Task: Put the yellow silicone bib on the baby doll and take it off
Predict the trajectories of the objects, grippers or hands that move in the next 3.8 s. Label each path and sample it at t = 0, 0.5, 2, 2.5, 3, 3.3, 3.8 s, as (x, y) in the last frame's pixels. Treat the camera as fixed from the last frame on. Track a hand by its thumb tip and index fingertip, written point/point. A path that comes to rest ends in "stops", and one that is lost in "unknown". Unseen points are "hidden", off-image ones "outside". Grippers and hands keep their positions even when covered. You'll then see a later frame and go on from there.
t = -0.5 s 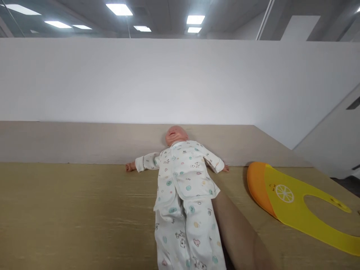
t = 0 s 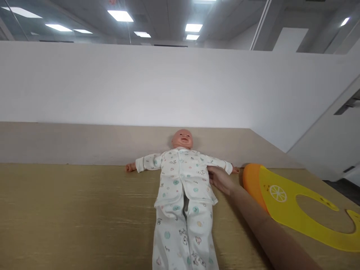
left hand: (199, 140)/(192, 128) (194, 125)/(191, 118) outside/(181, 241) (196, 244)/(183, 217) (195, 133)/(196, 133) (195, 166)/(196, 152) (189, 234)/(187, 224)
right hand: (206, 168)/(201, 171) (210, 182)/(205, 181) stops

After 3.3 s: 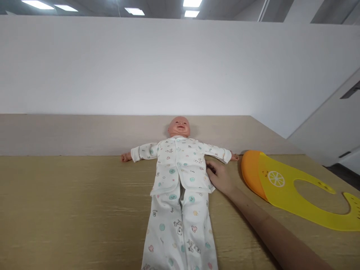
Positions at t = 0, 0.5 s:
left hand: (193, 154)/(194, 140) (186, 220)/(185, 211)

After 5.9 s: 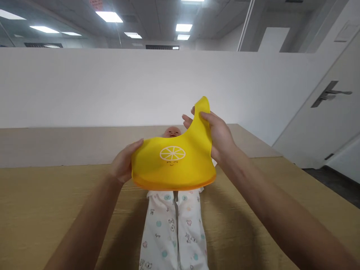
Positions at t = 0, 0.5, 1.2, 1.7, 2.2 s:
yellow silicone bib with orange pocket: (177, 157) (172, 155) (172, 160) (172, 167) (172, 167)
baby doll in white patterned pajamas: (174, 197) (174, 197) (174, 197) (176, 187) (179, 191)
left hand: (146, 140)/(155, 143) (160, 130)/(162, 132) (160, 139)/(165, 140) stops
right hand: (201, 114)/(197, 110) (186, 124)/(185, 123) (184, 136)/(182, 139) (179, 139)/(177, 139) unknown

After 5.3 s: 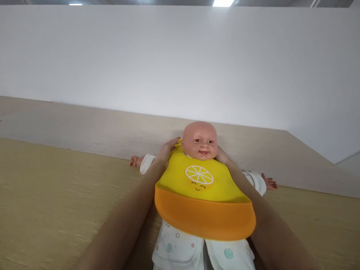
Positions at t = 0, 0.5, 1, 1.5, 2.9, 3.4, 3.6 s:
left hand: (181, 142)/(181, 138) (184, 145)/(182, 141) (184, 145)/(180, 141) (185, 147)/(183, 147) (182, 146)/(183, 149) (182, 144)/(184, 148) (183, 146)/(181, 150)

